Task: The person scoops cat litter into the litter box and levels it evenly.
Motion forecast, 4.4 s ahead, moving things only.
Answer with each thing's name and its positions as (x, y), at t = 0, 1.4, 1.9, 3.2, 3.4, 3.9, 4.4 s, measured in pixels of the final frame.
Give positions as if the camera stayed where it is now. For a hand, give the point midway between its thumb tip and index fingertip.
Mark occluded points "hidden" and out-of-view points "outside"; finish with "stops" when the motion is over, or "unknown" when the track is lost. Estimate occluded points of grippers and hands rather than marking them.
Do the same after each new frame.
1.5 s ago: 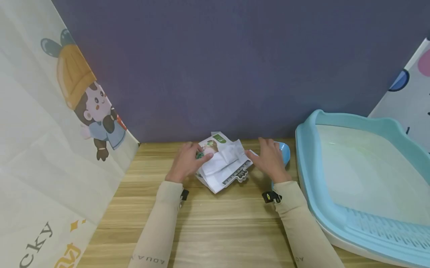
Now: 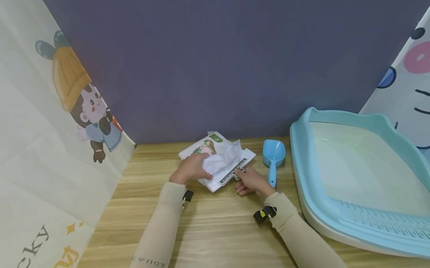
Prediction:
metal bag clip: (234, 172) (235, 172) (235, 172) (249, 170) (250, 168) (254, 165) (255, 174)
right hand: (239, 178) (240, 176) (241, 175) (253, 170) (254, 167) (258, 165) (258, 170)

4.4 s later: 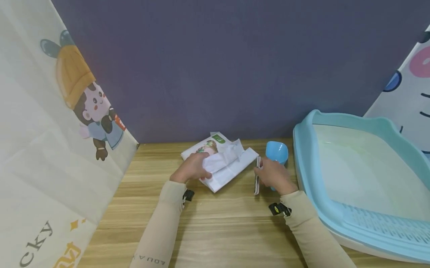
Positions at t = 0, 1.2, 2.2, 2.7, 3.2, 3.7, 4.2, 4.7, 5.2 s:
metal bag clip: (257, 176) (260, 172) (256, 166) stops
left hand: (211, 168) (215, 165) (230, 177) (243, 190) (238, 192) (238, 191) (229, 181) (222, 173) (217, 166)
right hand: (261, 172) (267, 175) (271, 154) (267, 154) (265, 164) (265, 165) (266, 163) (274, 162) (271, 163)

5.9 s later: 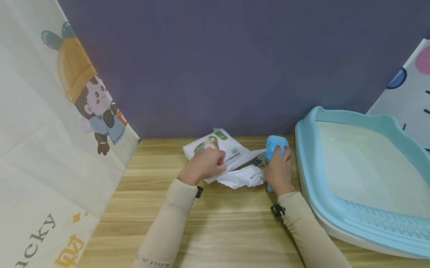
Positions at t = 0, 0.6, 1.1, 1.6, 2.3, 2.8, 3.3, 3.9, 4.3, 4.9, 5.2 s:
blue plastic scoop: (276, 150) (278, 151) (274, 135) (268, 135) (275, 149) (273, 166) (268, 168) (259, 165) (259, 161) (265, 151) (265, 150)
left hand: (219, 166) (225, 176) (227, 174) (233, 175) (234, 173) (233, 171) (234, 170) (235, 162) (237, 165) (236, 176) (237, 174)
right hand: (278, 157) (275, 171) (279, 150) (282, 146) (292, 154) (291, 166) (283, 171) (273, 171) (273, 168) (272, 154) (273, 153)

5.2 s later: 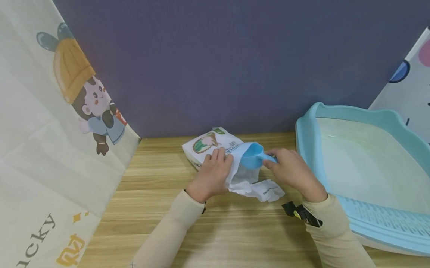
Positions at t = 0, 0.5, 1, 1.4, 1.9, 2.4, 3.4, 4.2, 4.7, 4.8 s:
white cat litter bag: (226, 157) (223, 159) (223, 159) (223, 159) (224, 158) (225, 158) (222, 159) (220, 157) (217, 156) (217, 156)
blue plastic scoop: (254, 156) (251, 159) (251, 159) (251, 161) (253, 161) (254, 161) (245, 172) (238, 165) (234, 163) (234, 163)
left hand: (230, 178) (224, 178) (233, 175) (228, 182) (223, 182) (226, 181) (222, 174) (219, 169) (212, 164) (213, 165)
right hand: (267, 159) (265, 162) (264, 162) (265, 166) (267, 168) (266, 168) (262, 179) (253, 177) (244, 174) (244, 174)

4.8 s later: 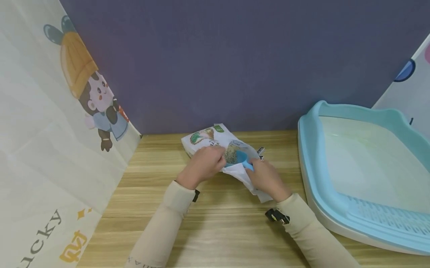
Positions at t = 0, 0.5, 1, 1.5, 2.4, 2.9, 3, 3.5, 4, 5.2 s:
white cat litter bag: (224, 150) (227, 156) (227, 156) (226, 160) (229, 156) (228, 156) (228, 156) (225, 161) stops
blue plastic scoop: (240, 158) (241, 162) (240, 164) (241, 168) (244, 162) (244, 163) (244, 163) (248, 168) (258, 170) (292, 164)
left hand: (220, 160) (226, 166) (224, 166) (223, 171) (225, 167) (225, 167) (225, 167) (221, 172) stops
right hand: (249, 168) (252, 173) (252, 181) (255, 187) (257, 179) (258, 178) (260, 178) (270, 183) (281, 184) (315, 176)

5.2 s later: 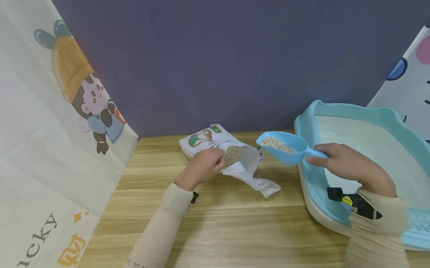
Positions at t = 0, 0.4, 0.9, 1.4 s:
blue plastic scoop: (287, 148) (295, 140) (310, 132) (325, 125)
right hand: (310, 158) (318, 151) (331, 150) (350, 146)

